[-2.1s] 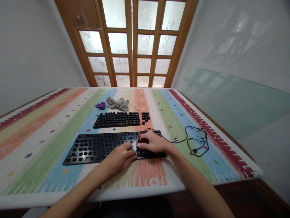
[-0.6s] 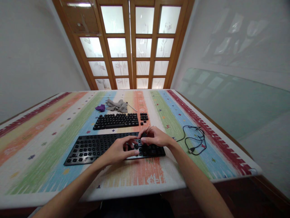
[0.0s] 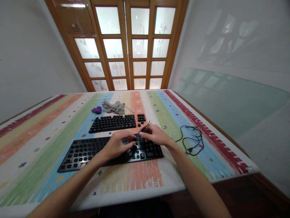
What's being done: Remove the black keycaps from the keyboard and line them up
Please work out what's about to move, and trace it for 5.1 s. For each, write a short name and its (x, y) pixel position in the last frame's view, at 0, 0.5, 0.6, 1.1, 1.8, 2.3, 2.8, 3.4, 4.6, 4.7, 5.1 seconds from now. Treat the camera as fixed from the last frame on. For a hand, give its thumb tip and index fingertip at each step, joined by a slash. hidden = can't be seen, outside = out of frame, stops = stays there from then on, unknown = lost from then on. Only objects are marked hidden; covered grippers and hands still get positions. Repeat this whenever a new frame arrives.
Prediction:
wire keycap puller with black handle: (144, 129) (156, 118) (157, 118) (158, 117) (159, 117) (159, 117) (158, 118) (153, 123) (145, 144) (146, 146) (141, 143)
black keycap: (136, 136) hidden hidden hidden hidden hidden (140, 124) (143, 125) stops
left hand: (135, 142)/(137, 138) (142, 128)/(144, 128) (142, 128)/(144, 129) (142, 125)/(143, 126) (144, 125)/(143, 125) (142, 124)/(141, 123) (140, 126)/(138, 126) (141, 126)/(139, 125) (134, 157)/(138, 150) (134, 162)/(138, 152) (135, 164)/(139, 153)
right hand: (138, 135)/(139, 135) (152, 118)/(152, 120) (152, 118)/(152, 119) (153, 117)/(154, 119) (154, 116)/(155, 118) (154, 117)/(154, 119) (152, 120)/(152, 121) (147, 127)/(148, 128) (140, 152)/(142, 152) (140, 152)/(141, 152) (135, 151)/(138, 152)

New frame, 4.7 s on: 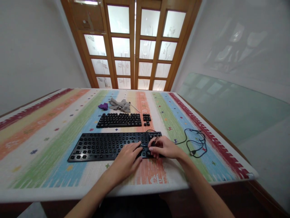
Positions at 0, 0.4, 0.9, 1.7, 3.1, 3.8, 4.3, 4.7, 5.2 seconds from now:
wire keycap puller with black handle: (153, 144) (149, 141) (150, 140) (155, 127) (175, 117) (168, 119) (160, 127) (157, 128) (155, 131)
black keycap: hidden hidden hidden (146, 132) (151, 123) stops
left hand: (140, 158)/(144, 149) (141, 160)/(145, 150) (142, 161)/(143, 147) (145, 137)/(148, 134) (151, 125)/(154, 119) (145, 123)/(148, 123) (145, 132)/(152, 133) (144, 133)/(152, 134) (145, 133)/(150, 136)
right hand: (148, 148)/(148, 149) (143, 147)/(145, 149) (148, 141)/(148, 142) (153, 129)/(150, 129) (173, 113)/(171, 115) (166, 118)/(163, 121) (154, 128)/(155, 131) (152, 131)/(153, 132) (151, 135)/(150, 134)

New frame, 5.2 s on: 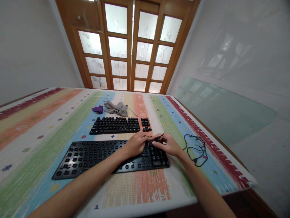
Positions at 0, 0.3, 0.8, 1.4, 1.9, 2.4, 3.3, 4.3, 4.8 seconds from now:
wire keycap puller with black handle: (156, 139) (157, 138) (155, 138) (156, 138) (156, 137) (158, 134) (159, 133) (169, 126) (168, 127)
left hand: (145, 141)/(150, 144) (145, 141)/(150, 144) (145, 142)/(150, 144) (146, 142)/(150, 144) (146, 142)/(149, 144) (146, 143)/(151, 143) (150, 143)/(151, 144) (153, 120)/(156, 118) (153, 120)/(155, 117)
right hand: (152, 144)/(150, 142) (155, 140)/(153, 140) (154, 140)/(154, 144) (155, 140)/(153, 142) (155, 134)/(153, 136) (159, 129)/(158, 132) (160, 129)/(158, 131) (173, 121)/(169, 124) (172, 122)/(168, 124)

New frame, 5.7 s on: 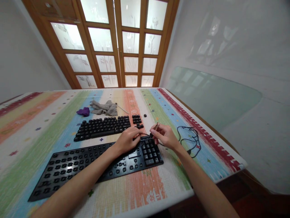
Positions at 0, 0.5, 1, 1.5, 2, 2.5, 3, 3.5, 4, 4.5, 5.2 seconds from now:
wire keycap puller with black handle: (152, 133) (149, 135) (149, 132) (150, 135) (150, 134) (149, 133) (149, 139) (149, 133) (146, 131) (150, 129) (150, 132)
left hand: (140, 135)/(144, 136) (141, 138)/(145, 138) (140, 138)/(145, 138) (140, 138)/(145, 138) (140, 138)/(145, 138) (140, 138)/(145, 138) (141, 138)/(145, 138) (140, 138)/(144, 139) (140, 138)/(144, 139) (139, 138)/(144, 132) (146, 145)/(146, 133)
right hand: (151, 131)/(151, 134) (147, 137)/(147, 139) (147, 131)/(148, 134) (150, 132)/(149, 134) (149, 133)/(148, 134) (149, 129)/(147, 131) (146, 147)/(146, 146) (148, 130)/(147, 132) (144, 129)/(146, 133) (152, 125)/(149, 127) (153, 129)/(149, 130)

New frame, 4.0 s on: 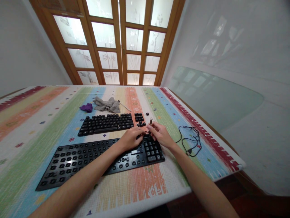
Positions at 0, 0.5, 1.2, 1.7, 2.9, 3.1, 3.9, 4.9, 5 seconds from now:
wire keycap puller with black handle: (149, 129) (153, 127) (153, 130) (163, 120) (169, 118) (166, 120) (158, 130) (159, 133) (159, 133)
black keycap: hidden hidden (150, 136) (152, 121) (152, 112) stops
left hand: (142, 136)/(146, 136) (142, 135)/(147, 130) (149, 142)/(149, 130) (148, 124)/(151, 120) (149, 115)/(150, 111) (149, 115)/(150, 111) (147, 114)/(148, 111) (148, 136)/(149, 139) (148, 136)/(149, 139)
right hand: (148, 127)/(149, 131) (155, 123)/(152, 125) (157, 127)/(152, 128) (167, 116)/(163, 119) (173, 114)/(168, 116) (169, 115)/(165, 119) (158, 126)/(156, 129) (157, 134)/(157, 135) (157, 135)/(157, 136)

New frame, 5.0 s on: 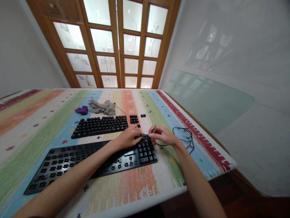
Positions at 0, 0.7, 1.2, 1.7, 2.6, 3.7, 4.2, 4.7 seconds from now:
wire keycap puller with black handle: (151, 134) (153, 133) (147, 130) (152, 126) (151, 126) (157, 122) (157, 122) (153, 126)
black keycap: hidden hidden hidden (144, 136) (146, 132) (148, 114) (149, 114) (150, 114)
left hand: (142, 137)/(143, 140) (142, 137)/(144, 139) (142, 137)/(143, 139) (142, 137)/(146, 132) (146, 136)/(146, 130) (147, 116)/(148, 116) (147, 116)/(148, 115) (140, 118)/(141, 118)
right hand: (149, 136)/(150, 137) (150, 134)/(152, 137) (144, 130)/(144, 133) (153, 121)/(150, 124) (154, 122)/(150, 124) (159, 116)/(156, 120) (158, 117)/(155, 120) (155, 121)/(151, 124)

